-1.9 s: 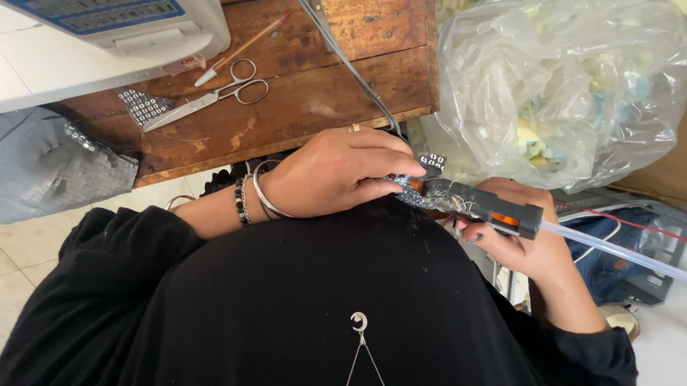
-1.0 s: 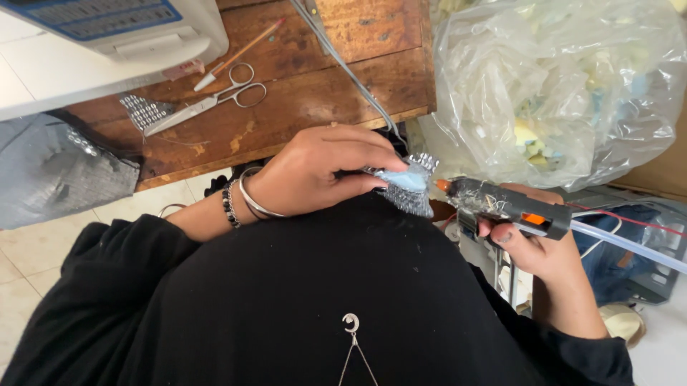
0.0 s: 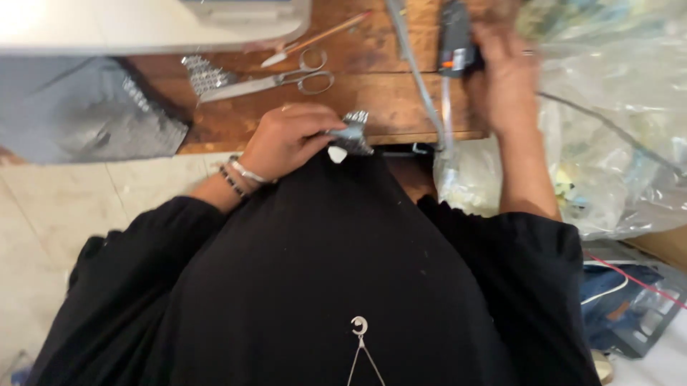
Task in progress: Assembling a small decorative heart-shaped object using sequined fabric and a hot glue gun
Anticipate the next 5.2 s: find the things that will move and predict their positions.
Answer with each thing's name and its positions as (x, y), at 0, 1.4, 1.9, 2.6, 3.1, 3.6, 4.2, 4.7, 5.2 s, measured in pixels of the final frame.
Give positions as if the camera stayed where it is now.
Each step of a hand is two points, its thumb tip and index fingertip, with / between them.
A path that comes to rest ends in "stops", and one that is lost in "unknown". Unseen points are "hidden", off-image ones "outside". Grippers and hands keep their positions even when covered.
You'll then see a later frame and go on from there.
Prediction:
silver sequined fabric heart: (350, 135) (345, 129) (345, 125) (336, 123) (353, 128) (433, 168) (484, 172) (468, 243) (462, 262)
left hand: (336, 135)/(344, 126) (332, 123)/(339, 120) (337, 122)/(339, 121) (322, 113)/(319, 108) (349, 132)/(349, 90) (417, 178)/(418, 97) (351, 175)/(333, 174) (436, 255)/(508, 188) (422, 238)/(478, 235)
right hand: (479, 71)/(471, 24) (356, 116)/(354, 123) (342, 131)/(347, 119) (348, 117)/(350, 118) (369, 128)/(372, 110) (399, 188)/(448, 121) (443, 169)/(539, 134) (467, 275)/(542, 224) (505, 270)/(550, 248)

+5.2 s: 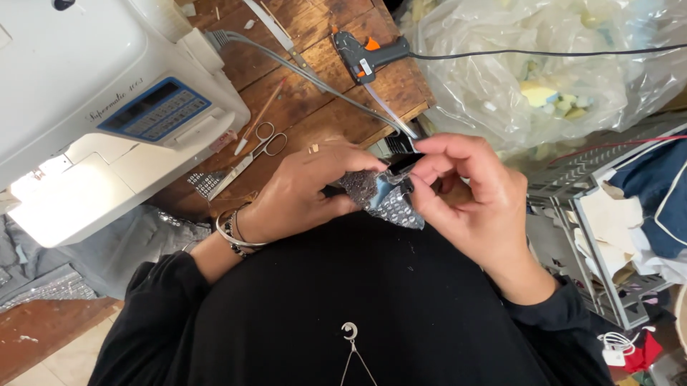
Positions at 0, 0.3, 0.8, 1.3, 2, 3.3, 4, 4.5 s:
black hot glue gun: (357, 57) (357, 57) (357, 57) (357, 57) (357, 57) (453, 153) (446, 161) (453, 170)
silver sequined fabric heart: (382, 194) (379, 193) (379, 191) (386, 191) (373, 174) (367, 149) (373, 159) (374, 162)
left hand: (357, 197)/(382, 169) (363, 201)/(376, 150) (370, 199)/(383, 167) (372, 205)/(376, 161) (365, 191)/(364, 149) (358, 161)/(355, 117) (370, 169)/(369, 126) (368, 166)/(369, 130)
right hand: (409, 180)/(422, 145) (413, 192)/(400, 193) (398, 215)/(401, 196) (448, 147)/(465, 147) (410, 111)/(424, 104) (451, 186)/(441, 182) (442, 184)/(458, 185) (450, 192)/(460, 198)

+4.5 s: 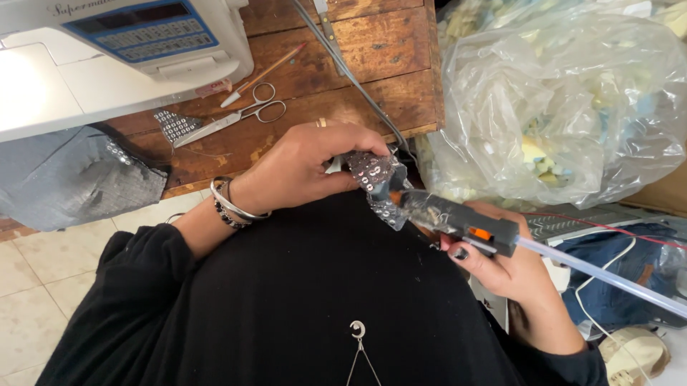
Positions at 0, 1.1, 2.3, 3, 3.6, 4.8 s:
black hot glue gun: (456, 222) (447, 216) (397, 63) stops
silver sequined fabric heart: (379, 184) (373, 177) (356, 161) (360, 175) (374, 178) (375, 167)
left hand: (371, 185)/(387, 150) (367, 179)/(382, 141) (349, 166)/(356, 134) (358, 186)/(368, 151) (362, 186)/(383, 181) (358, 174)/(376, 172)
right hand: (446, 243)/(449, 248) (439, 240)/(452, 230) (379, 173)/(385, 162) (375, 164)/(395, 146) (386, 171)/(412, 133) (378, 180)/(409, 129)

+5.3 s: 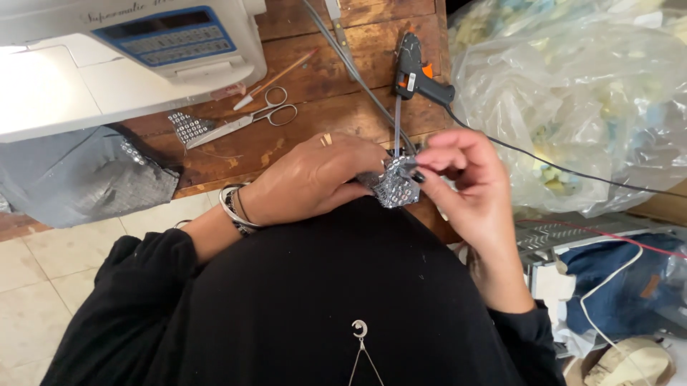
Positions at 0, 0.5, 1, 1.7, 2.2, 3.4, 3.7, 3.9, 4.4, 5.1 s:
black hot glue gun: (411, 70) (411, 70) (411, 70) (408, 71) (509, 61) (443, 190) (472, 186) (492, 200) (456, 197) (456, 211)
silver sequined fabric heart: (394, 182) (397, 201) (397, 201) (383, 189) (378, 172) (378, 163) (384, 168) (383, 164) (381, 156) (382, 155)
left hand: (380, 193)/(393, 163) (370, 203)/(397, 201) (375, 204)/(395, 199) (359, 194)/(379, 181) (358, 182)/(362, 145) (364, 172)/(373, 133) (363, 176)/(372, 138) (358, 171)/(367, 130) (355, 159)/(367, 134) (361, 162)/(368, 134)
right hand: (415, 173)/(434, 138) (411, 172)/(410, 165) (406, 184)/(404, 160) (419, 124)/(430, 72) (498, 96)/(526, 64) (441, 218)/(427, 214) (466, 216)/(455, 221) (484, 233)/(465, 214) (454, 224)/(443, 202) (459, 239)/(461, 231)

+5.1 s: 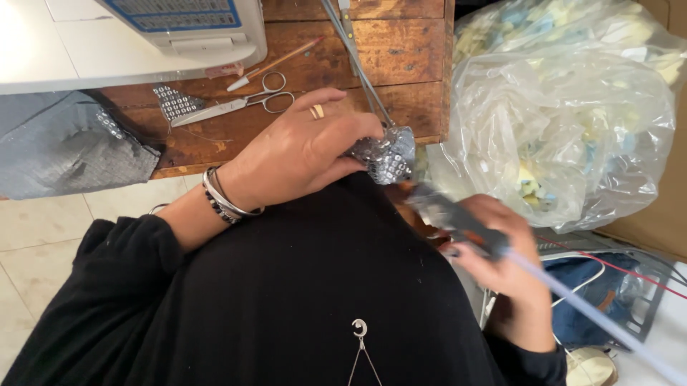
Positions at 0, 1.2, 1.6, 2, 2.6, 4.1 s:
black hot glue gun: (455, 220) (426, 59) stops
silver sequined fabric heart: (388, 155) (377, 210) (373, 210) (379, 208) (383, 208) (384, 172)
left hand: (364, 160)/(377, 133) (351, 215)/(369, 164) (353, 209)/(377, 150) (358, 205)/(379, 147) (363, 207)/(383, 149) (371, 176)/(382, 171)
right hand: (453, 248)/(453, 239) (389, 172)/(387, 175) (387, 211)/(386, 204) (472, 237)/(445, 199) (493, 283)/(428, 228) (374, 245)/(389, 196)

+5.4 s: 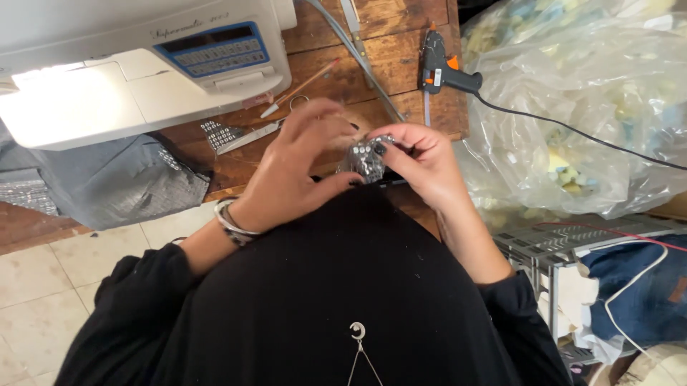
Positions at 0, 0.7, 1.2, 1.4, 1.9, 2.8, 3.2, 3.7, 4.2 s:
black hot glue gun: (436, 64) (436, 64) (436, 64) (435, 59) (492, 34) (464, 174) (483, 175) (476, 174) (464, 96)
silver sequined fabric heart: (365, 160) (357, 163) (358, 163) (364, 158) (371, 152) (386, 151) (384, 149) (387, 150) (388, 155)
left hand: (360, 177)/(354, 130) (357, 176)/(363, 155) (362, 173)/(368, 138) (364, 175)/(369, 143) (371, 170)/(372, 125) (382, 169)/(388, 121) (380, 167)/(384, 118) (386, 167)/(389, 121) (383, 172)/(392, 129)
right hand: (379, 148)/(370, 138) (371, 142)/(378, 146) (384, 155)/(380, 150) (455, 95)/(450, 57) (496, 69)/(500, 31) (461, 192)/(450, 196) (478, 194)/(468, 171) (473, 193)/(465, 168) (453, 115)/(463, 100)

